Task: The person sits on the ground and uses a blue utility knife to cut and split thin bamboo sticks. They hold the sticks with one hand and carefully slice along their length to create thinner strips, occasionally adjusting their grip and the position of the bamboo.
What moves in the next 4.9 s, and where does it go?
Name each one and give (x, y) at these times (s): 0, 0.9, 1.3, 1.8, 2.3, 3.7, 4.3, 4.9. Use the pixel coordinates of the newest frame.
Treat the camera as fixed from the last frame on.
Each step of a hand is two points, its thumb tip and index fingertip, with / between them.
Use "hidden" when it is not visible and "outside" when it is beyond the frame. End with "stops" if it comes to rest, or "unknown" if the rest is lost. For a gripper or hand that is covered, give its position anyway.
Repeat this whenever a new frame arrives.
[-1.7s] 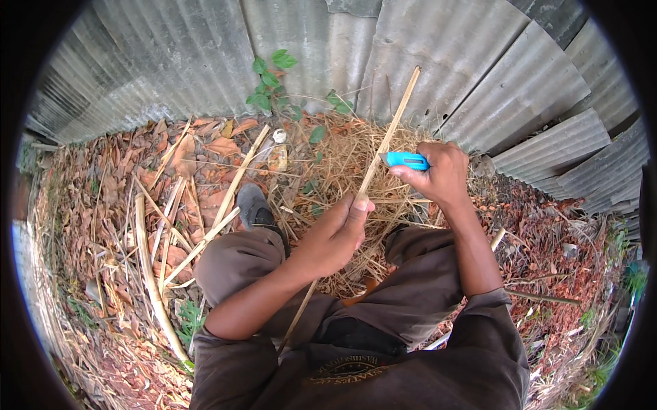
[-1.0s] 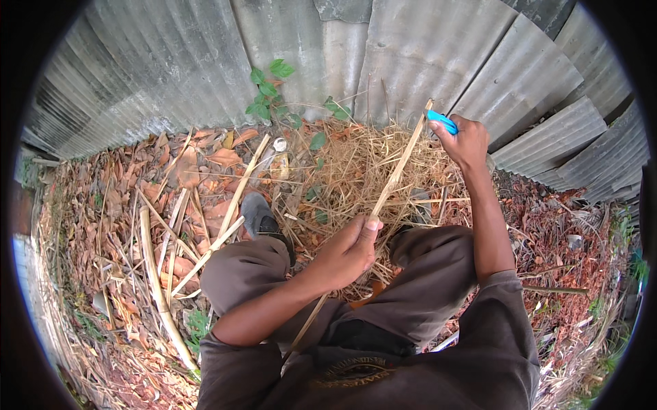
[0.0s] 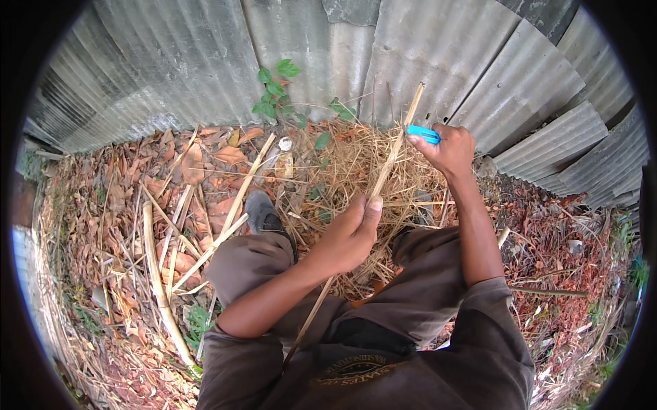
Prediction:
blue utility knife: (425, 134) (459, 128) (438, 129) (425, 137) (403, 168) (415, 170) (425, 147) (457, 139)
long thin bamboo strip: (366, 212) (361, 216) (367, 220) (359, 221) (347, 217) (355, 226) (368, 230) (369, 228)
left hand: (374, 201)/(379, 208) (361, 203)/(381, 223) (360, 193)/(390, 215) (371, 194)/(383, 202) (361, 183)/(367, 189) (361, 189)/(374, 203) (367, 202)/(387, 212) (370, 204)/(387, 214)
right hand: (401, 145)/(433, 147) (449, 127)/(446, 152) (407, 128)/(422, 142) (393, 139)/(406, 150) (385, 175)/(411, 173) (399, 178)/(423, 171) (404, 153)/(425, 158) (443, 134)/(452, 148)

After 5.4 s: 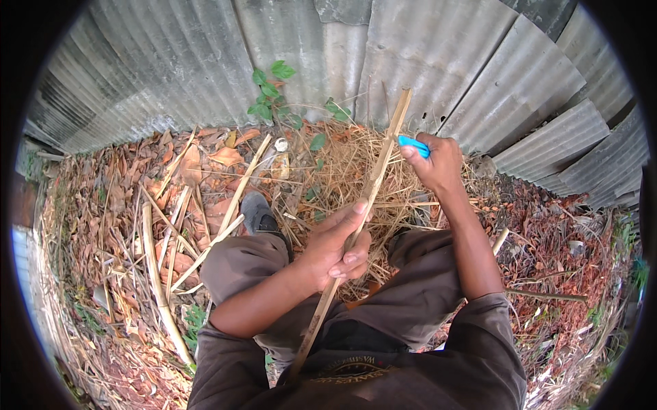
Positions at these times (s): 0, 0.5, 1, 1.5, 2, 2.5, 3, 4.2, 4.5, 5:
blue utility knife: (416, 147) (427, 133) (430, 131) (410, 177) (420, 139) (456, 106) (399, 180) (454, 124) (403, 178) (398, 169)
long thin bamboo strip: (355, 231) (357, 242) (359, 240) (358, 235) (353, 239) (377, 260) (346, 229) (346, 236) (348, 230) (349, 227)
left hand: (354, 205)/(373, 216) (357, 214)/(376, 225) (363, 216)/(377, 229) (363, 210)/(372, 224) (358, 211)/(368, 228) (384, 250)/(391, 260) (358, 211)/(360, 223) (362, 228)/(362, 231) (360, 216)/(360, 221) (360, 218)/(361, 222)
right hand: (395, 152)/(417, 154) (402, 136)/(425, 146) (413, 127)/(434, 138) (391, 186)/(422, 180) (394, 146)/(419, 150) (434, 102)/(445, 127) (378, 190)/(410, 182) (437, 115)/(451, 136) (384, 187)/(415, 181) (377, 187)/(410, 168)

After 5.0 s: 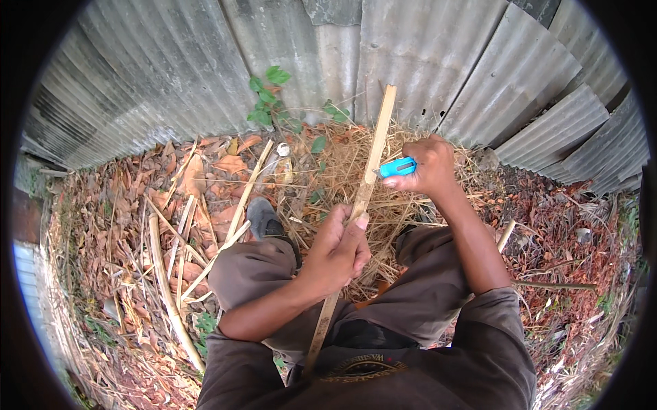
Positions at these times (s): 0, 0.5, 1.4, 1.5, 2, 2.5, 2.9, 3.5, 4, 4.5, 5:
blue utility knife: (399, 167) (403, 148) (400, 174) (401, 176) (394, 169) (407, 145) (404, 143) (402, 167) (392, 163) (383, 177) (435, 118)
long thin bamboo strip: (353, 228) (349, 231) (353, 222) (354, 221) (357, 230) (361, 238) (358, 238) (353, 237) (350, 239) (344, 241) (361, 250)
left hand: (363, 218)/(365, 222) (360, 221)/(362, 226) (359, 211)/(359, 216) (358, 212)/(360, 217) (363, 220)/(363, 224) (366, 228)/(365, 230) (367, 234)/(368, 235) (362, 226)/(356, 230) (362, 231)/(353, 231) (358, 231)/(347, 228) (372, 243)/(365, 242)
right hand: (379, 186)/(411, 165) (382, 161)/(415, 146) (378, 189)/(415, 181) (378, 191)/(414, 181) (374, 187)/(411, 169) (382, 162)/(419, 149) (385, 143)/(419, 135) (382, 180)/(415, 172) (373, 172)/(407, 166) (366, 191)/(403, 179) (418, 115)/(440, 139)

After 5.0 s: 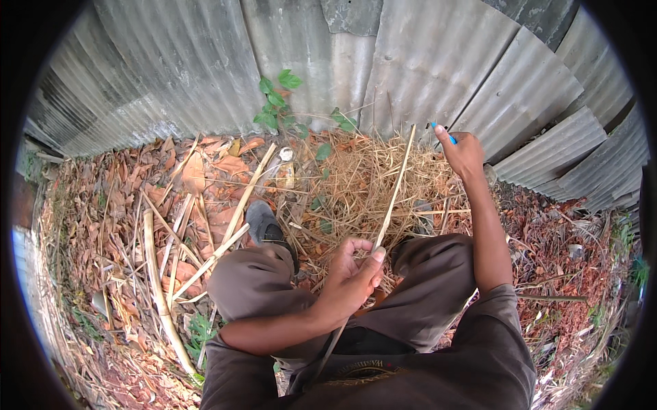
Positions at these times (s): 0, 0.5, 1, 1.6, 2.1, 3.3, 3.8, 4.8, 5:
blue utility knife: (447, 135) (404, 193) (413, 168) (433, 122) (400, 196) (409, 194) (403, 187) (409, 193) (407, 187)
long thin bamboo strip: (373, 259) (364, 245) (365, 257) (369, 260) (360, 247) (362, 251) (363, 248) stops
left hand: (384, 253)/(376, 252) (370, 235)/(367, 238) (373, 243)/(369, 247) (381, 253)/(376, 257) (367, 236)/(363, 241) (369, 239)/(370, 244) (370, 239)/(370, 244) (364, 236)/(371, 242) (365, 235)/(369, 239)
right hand: (431, 131)/(448, 155) (385, 207)/(419, 198) (389, 179)/(421, 177) (420, 118)/(440, 136) (383, 208)/(415, 198) (391, 204)/(421, 195) (384, 203)/(416, 190) (388, 207)/(421, 199) (387, 202)/(421, 189)

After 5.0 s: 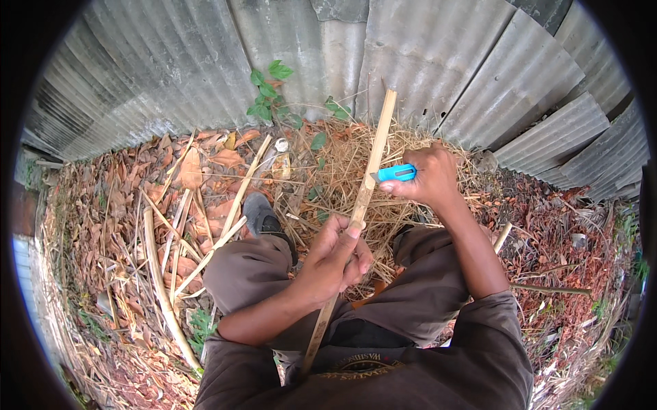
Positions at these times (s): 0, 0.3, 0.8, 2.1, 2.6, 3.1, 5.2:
blue utility knife: (398, 173) (396, 160) (460, 111) (457, 126) (404, 180) (423, 139) (385, 181)
long thin bamboo strip: (351, 234) (347, 232) (357, 249) (360, 245) (353, 240) (354, 246) (343, 239)
left hand: (354, 224)/(359, 228) (350, 225)/(358, 231) (359, 242)/(369, 248) (364, 239)/(372, 244) (356, 233)/(362, 236) (359, 237)/(364, 238) (351, 236)/(347, 229)
right hand: (377, 190)/(414, 175) (378, 168)/(412, 157) (443, 105)/(456, 131) (441, 121)/(454, 140) (384, 196)/(414, 183) (403, 146)/(433, 146) (367, 195)/(400, 184)

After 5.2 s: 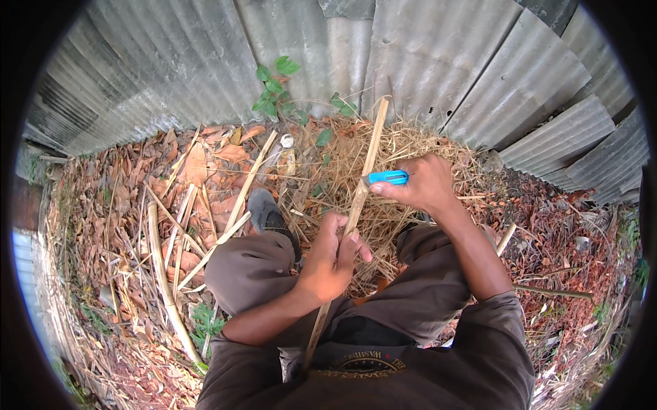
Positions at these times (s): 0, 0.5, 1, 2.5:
blue utility knife: (390, 178) (391, 157) (459, 106) (448, 104)
long thin bamboo strip: (347, 236) (346, 232) (363, 244) (371, 257)
left hand: (355, 232)/(352, 226) (356, 231)/(354, 220) (366, 246)/(363, 233) (377, 258)/(377, 247)
right hand: (372, 192)/(406, 182) (374, 164)/(409, 155) (437, 102)/(454, 130) (430, 103)/(450, 125)

